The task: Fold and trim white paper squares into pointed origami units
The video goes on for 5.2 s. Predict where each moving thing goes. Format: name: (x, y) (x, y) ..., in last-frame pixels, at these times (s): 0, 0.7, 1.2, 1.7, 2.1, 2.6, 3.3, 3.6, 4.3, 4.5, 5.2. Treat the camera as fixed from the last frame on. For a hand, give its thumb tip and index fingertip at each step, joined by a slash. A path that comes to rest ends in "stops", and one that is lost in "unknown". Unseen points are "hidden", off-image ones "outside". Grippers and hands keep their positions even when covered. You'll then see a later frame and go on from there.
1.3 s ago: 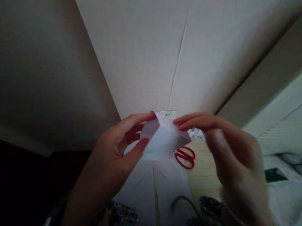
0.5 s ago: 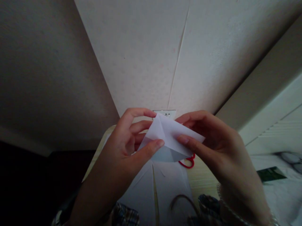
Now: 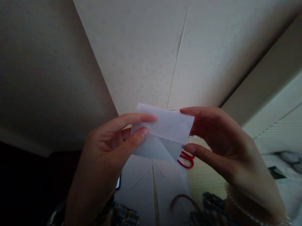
creased white paper square: (159, 134) (157, 137) (162, 140) (163, 139) (163, 140) (164, 140) (162, 139) (161, 139) (160, 135) (158, 128) (163, 139)
left hand: (150, 128)/(156, 121) (153, 132)/(155, 118) (159, 134)/(164, 122) (154, 134)/(166, 136) (157, 136)/(168, 136) (157, 135)/(165, 142) (154, 136)/(159, 141) (157, 139)/(162, 141) (151, 127)/(160, 129) (143, 124)/(155, 113) (150, 130)/(147, 96)
right hand: (180, 144)/(182, 114) (178, 141)/(177, 118) (180, 140)/(182, 138) (180, 137)/(174, 141) (173, 140)/(175, 136) (178, 136)/(177, 142) (170, 139)/(173, 141) (165, 134)/(170, 142) (182, 141)/(172, 139) (180, 137)/(171, 133) (187, 145)/(171, 145)

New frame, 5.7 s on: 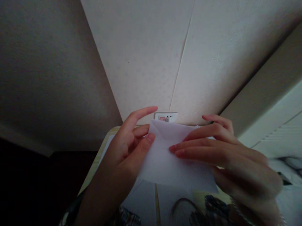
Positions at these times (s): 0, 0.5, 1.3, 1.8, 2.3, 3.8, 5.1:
creased white paper square: (172, 154) (171, 161) (178, 154) (180, 155) (169, 147) (167, 132) (177, 143)
left hand: (162, 135)/(159, 112) (164, 141)/(174, 120) (169, 147)/(184, 124) (182, 153)/(188, 127) (155, 132)/(160, 120) (163, 137)/(165, 132) (165, 142)/(170, 127)
right hand: (197, 155)/(176, 158) (187, 161)/(179, 176) (178, 152)/(187, 127) (179, 151)/(193, 135) (195, 154)/(197, 153) (188, 135)/(189, 125) (192, 157)/(180, 151)

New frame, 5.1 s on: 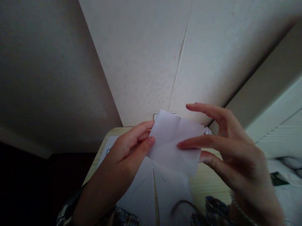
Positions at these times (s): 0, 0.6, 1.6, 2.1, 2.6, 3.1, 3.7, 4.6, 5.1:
creased white paper square: (176, 142) (180, 149) (183, 152) (181, 157) (179, 160) (179, 160) (177, 159) (172, 149) (172, 149)
left hand: (163, 141)/(168, 126) (159, 143)/(170, 127) (172, 147)/(183, 133) (174, 146)/(180, 146) (171, 141)/(171, 157) (171, 142)/(169, 158) (172, 153)/(177, 145) (167, 148)/(170, 140) (168, 149)/(169, 139)
right hand: (190, 155)/(179, 149) (185, 135)/(185, 146) (186, 131)/(190, 130) (181, 136)/(183, 129) (180, 139)/(181, 134) (180, 140)/(181, 135) (179, 139)/(181, 133) (175, 147)/(177, 133) (172, 145)/(175, 133)

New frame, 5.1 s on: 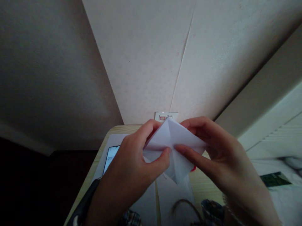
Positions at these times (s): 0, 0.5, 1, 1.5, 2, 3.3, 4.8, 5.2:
left hand: (169, 148)/(171, 138) (169, 147)/(170, 137) (167, 147)/(173, 138) (167, 146)/(172, 139) (164, 147)/(170, 140) (165, 143)/(163, 136) (157, 148)/(165, 135) (156, 150)/(159, 137)
right hand: (173, 143)/(177, 133) (176, 146)/(176, 131) (176, 148)/(173, 133) (176, 148)/(173, 135) (182, 145)/(177, 138) (190, 143)/(181, 135) (181, 140)/(186, 154) (183, 138)/(189, 152)

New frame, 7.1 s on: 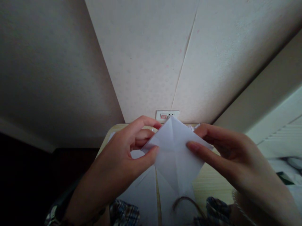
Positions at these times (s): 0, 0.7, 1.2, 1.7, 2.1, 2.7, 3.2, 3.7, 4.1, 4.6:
creased white paper square: (175, 151) (172, 147) (173, 142) (169, 141) (171, 143) (177, 137) (181, 138) (179, 140) (178, 140) (180, 149)
left hand: (161, 148)/(166, 133) (163, 141)/(164, 126) (163, 131)/(174, 123) (152, 133)/(170, 129) (162, 147)/(172, 138) (169, 141)/(170, 139) (166, 137)/(166, 147) (160, 129)/(160, 149) (159, 127)/(171, 139) (160, 120)/(166, 122)
right hand: (184, 144)/(191, 157) (184, 141)/(184, 137) (181, 166)/(170, 140) (187, 148)/(180, 145) (192, 135)/(187, 135) (183, 139)/(188, 131) (183, 146)/(186, 136) (186, 144)/(183, 138) (190, 148)/(184, 140) (195, 151)/(180, 149)

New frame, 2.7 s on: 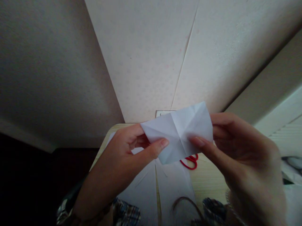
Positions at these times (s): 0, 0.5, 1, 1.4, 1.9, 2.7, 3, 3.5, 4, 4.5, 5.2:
creased white paper square: (179, 134) (183, 136) (181, 137) (180, 138) (183, 146) (183, 149) (183, 150) (182, 150) (180, 150) (176, 155) (173, 148)
left hand: (170, 139)/(172, 137) (168, 134)/(168, 145) (162, 127)/(162, 147) (161, 125)/(173, 136) (162, 118)/(168, 120) (156, 124)/(171, 133) (154, 125)/(170, 134) (153, 120)/(172, 131) (169, 130)/(169, 135) (170, 143)/(174, 124) (172, 140)/(171, 122)
right hand: (185, 137)/(191, 129) (186, 144)/(189, 134) (188, 142)/(186, 134) (192, 145)/(187, 137) (197, 149)/(182, 146) (197, 150)/(180, 146) (196, 150)/(179, 148) (198, 150)/(179, 148) (201, 152)/(178, 147) (190, 152)/(175, 139) (174, 145)/(181, 154)

